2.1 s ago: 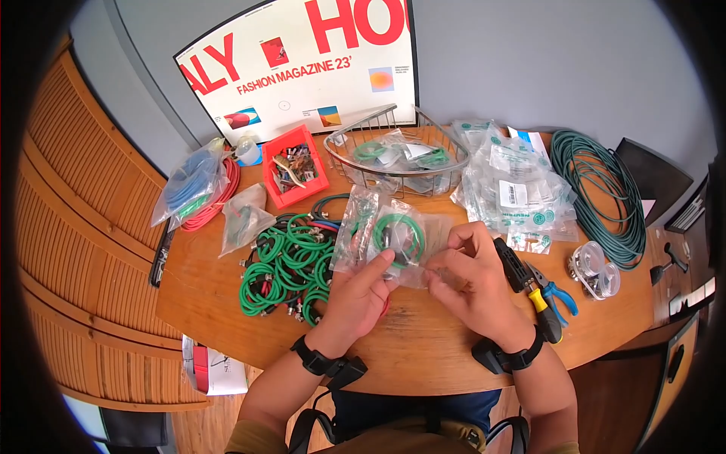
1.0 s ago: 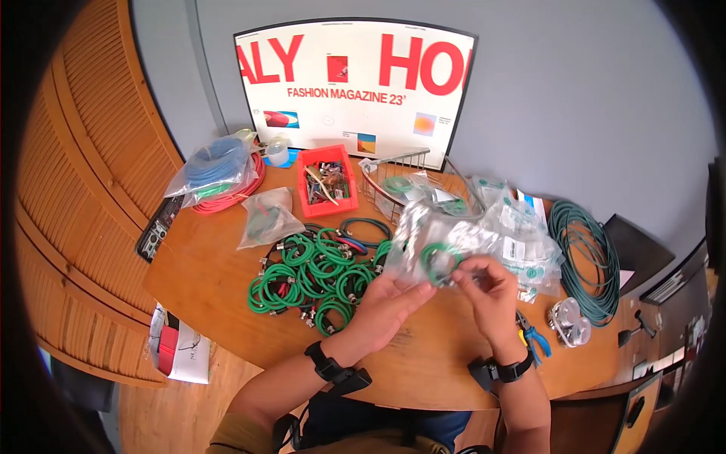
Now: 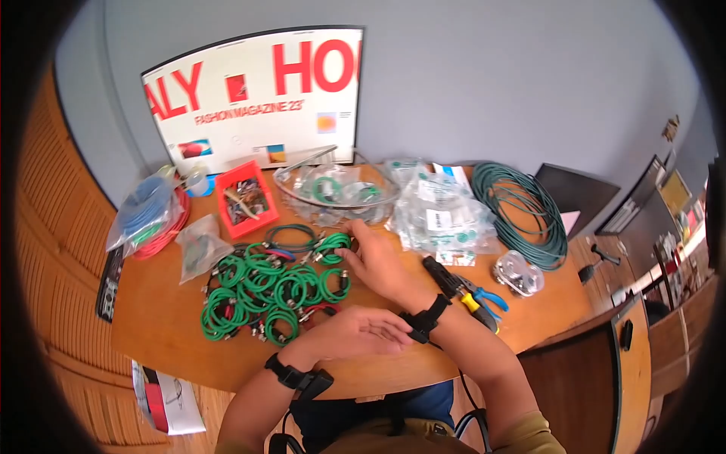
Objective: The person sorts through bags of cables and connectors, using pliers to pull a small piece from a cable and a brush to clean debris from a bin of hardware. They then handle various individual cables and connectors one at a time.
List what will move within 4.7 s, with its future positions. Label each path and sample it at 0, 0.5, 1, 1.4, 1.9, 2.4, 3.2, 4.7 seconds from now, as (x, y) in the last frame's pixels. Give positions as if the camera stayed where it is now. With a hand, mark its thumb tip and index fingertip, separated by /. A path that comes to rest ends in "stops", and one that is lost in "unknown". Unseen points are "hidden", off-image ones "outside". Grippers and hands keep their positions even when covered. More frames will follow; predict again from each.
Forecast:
coiled green patch cable: (334, 246) (353, 268) (352, 270) (352, 272) (422, 236) (391, 261) (383, 269) (356, 278)
clear plastic bag: (425, 225) (425, 225) (411, 219) (365, 257) (352, 268) (353, 273) (360, 277) (360, 283)
left hand: (393, 352)/(409, 331) (351, 270)/(365, 267) (336, 265)/(366, 261) (345, 272)/(363, 264) (349, 275)/(328, 244) (349, 272)/(326, 240) (349, 272)/(332, 242) (335, 264)/(351, 258)
right hand: (344, 251)/(348, 234) (405, 249)/(411, 234) (401, 265)/(405, 261) (374, 288)/(378, 269) (423, 244)/(422, 233) (399, 268)/(404, 251) (388, 273)/(387, 254) (388, 279)/(388, 273)

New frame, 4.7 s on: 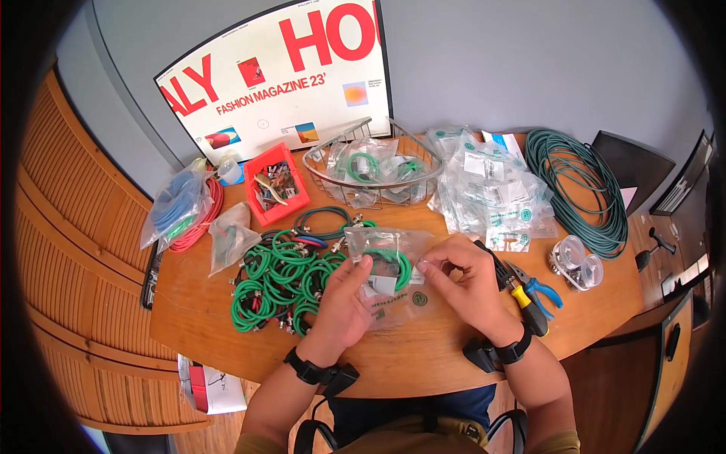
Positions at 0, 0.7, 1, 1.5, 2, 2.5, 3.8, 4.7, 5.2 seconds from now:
coiled green patch cable: (388, 270) (409, 291) (437, 213) (374, 132) (358, 164) stops
clear plastic bag: (391, 276) (408, 287) (427, 212) (372, 139) (360, 161) stops
coiled green patch cable: hidden (369, 272) (369, 272) (369, 272) (369, 272) (369, 272) (384, 277) (403, 257) (390, 280)
clear plastic bag: hidden hidden hidden hidden (442, 204) (471, 194) (339, 235) (377, 252) (389, 272)
left hand: (362, 255)/(382, 247) (394, 273)/(397, 252) (403, 288)/(396, 251) (422, 320)/(421, 272) (422, 389)/(452, 351) (421, 373)/(451, 339) (334, 248)/(349, 238) (367, 259)/(387, 250) (376, 262)/(394, 254)
right hand: (424, 272)/(424, 266) (406, 290)/(405, 278) (432, 202)/(431, 195) (366, 122)/(381, 119) (365, 248)/(361, 234) (459, 218)/(465, 202) (392, 287)/(394, 265) (414, 273)/(417, 244) (412, 284)/(407, 263)

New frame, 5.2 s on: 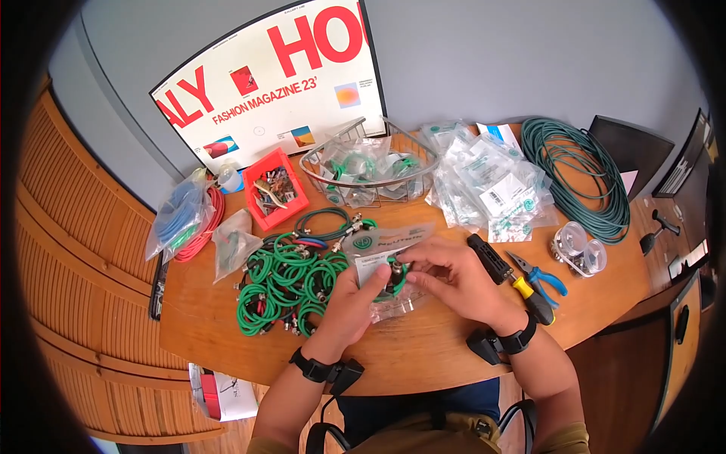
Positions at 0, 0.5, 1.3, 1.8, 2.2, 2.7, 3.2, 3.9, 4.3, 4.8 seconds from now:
coiled green patch cable: (390, 276) (385, 276) (377, 272) (390, 266) (386, 127) (355, 163) stops
clear plastic bag: (388, 268) (381, 262) (372, 257) (375, 246) (377, 121) (351, 155) stops
clear plastic bag: (505, 197) (505, 197) (505, 197) (505, 197) (505, 197) (505, 197) (499, 184) (359, 237) (378, 261) (381, 237)
left hand: (374, 259)/(393, 251) (373, 258)/(392, 249) (347, 245)/(375, 237) (343, 248)/(382, 234) (415, 317)/(438, 281) (427, 375)/(460, 332) (425, 368)/(457, 327) (353, 252)/(371, 232) (353, 253)/(374, 245) (355, 252)/(354, 241)
right hand: (412, 279)/(405, 258) (416, 276)/(417, 261) (405, 277)/(421, 242) (399, 272)/(404, 244) (385, 133)/(391, 120) (377, 241)/(374, 225) (492, 209)/(498, 207) (390, 279)/(392, 261) (403, 248)/(407, 231) (405, 249)/(414, 249)

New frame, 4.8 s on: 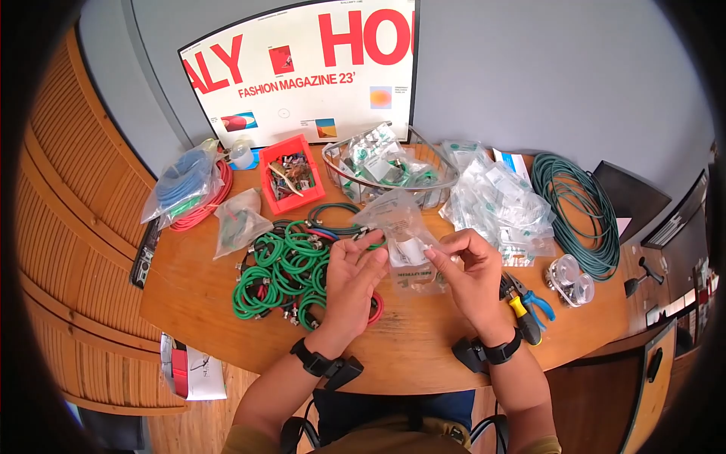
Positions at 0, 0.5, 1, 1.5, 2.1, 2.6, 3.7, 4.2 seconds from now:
clear plastic bag: (403, 241) (383, 267) (378, 276) (311, 251) (332, 239) (381, 247) (390, 263) (384, 251)
coiled red patch cable: (372, 306) (372, 306) (372, 306) (363, 308) (428, 253) (419, 258) (398, 259) (390, 254)
left hand: (376, 251)/(375, 240) (374, 262)/(386, 241) (362, 264)/(387, 250) (310, 247)/(320, 229) (350, 251)/(336, 225) (392, 274)/(379, 251) (387, 254)/(390, 238) (376, 249)/(378, 232)
right hand: (427, 255)/(434, 256) (405, 285)/(419, 284) (418, 277)/(431, 275) (379, 303)/(389, 293) (427, 268)/(447, 255) (424, 267)/(444, 256) (418, 266)/(424, 253) (409, 270)/(426, 234)

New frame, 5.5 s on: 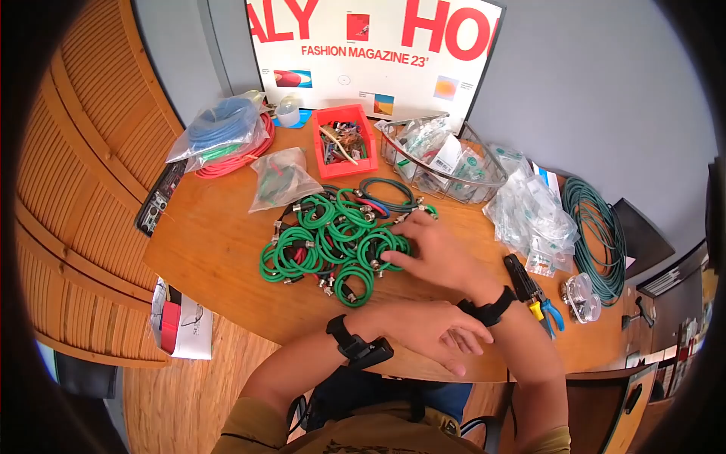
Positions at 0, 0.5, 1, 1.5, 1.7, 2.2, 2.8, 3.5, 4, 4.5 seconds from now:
coiled green patch cable: (388, 250) (398, 249) (458, 223) (439, 248) (440, 251) (431, 245) (492, 230) (452, 257) (458, 245) (464, 241)
clear plastic bag: hidden hidden (554, 215) (554, 215) (545, 214) (470, 222) (442, 227) (439, 219) (443, 220) (447, 220)
left hand: (460, 374)/(488, 339) (449, 381)/(487, 347) (467, 300)/(471, 294) (454, 244)/(464, 246) (453, 246)/(465, 247) (441, 234)/(456, 229) (437, 233)/(421, 200) (441, 230)/(393, 189) (440, 232)/(426, 204) (448, 243)/(441, 215)
right hand: (396, 249)/(399, 234) (417, 246)/(418, 232) (484, 224)/(480, 216) (542, 225)/(549, 217) (539, 228)/(543, 222) (464, 285)/(469, 270) (508, 239)/(498, 227) (483, 257)/(478, 244) (488, 250)/(494, 244) (495, 247)/(499, 242)

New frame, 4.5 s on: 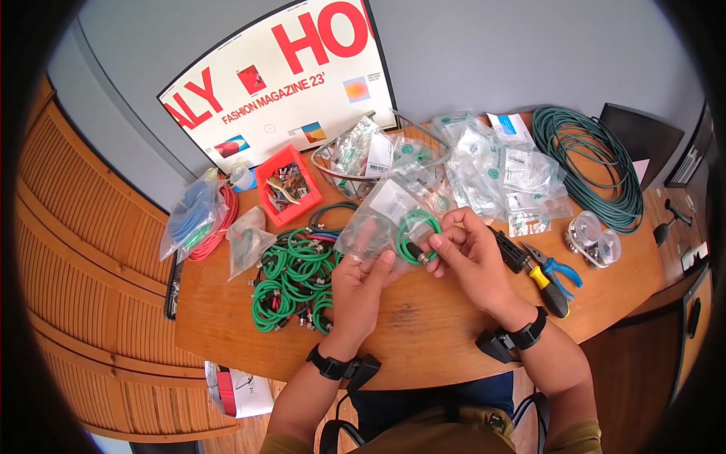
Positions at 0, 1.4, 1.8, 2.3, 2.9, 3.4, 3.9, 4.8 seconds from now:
coiled green patch cable: (419, 237) (406, 247) (440, 125) (355, 162) stops
clear plastic bag: (388, 225) (409, 240) (437, 131) (361, 153) stops
clear plastic bag: hidden hidden hidden hidden (494, 174) (428, 187) (301, 216) (359, 222)
coiled green patch cable: (356, 266) (356, 266) (356, 266) (356, 266) (356, 266) (356, 266) (356, 266) (407, 238)
left hand: (385, 251)/(376, 223) (416, 268)/(401, 229) (436, 301)/(413, 246) (442, 322)/(442, 266) (445, 351)/(467, 308) (423, 287)/(424, 244) (304, 242)/(300, 223) (347, 239)/(347, 221)
right hand: (436, 238)/(441, 229) (418, 262)/(413, 229) (444, 127)/(447, 113) (361, 148)/(359, 139) (499, 186)/(505, 170) (463, 215)/(456, 205) (387, 276)/(380, 253) (419, 248)/(417, 235)

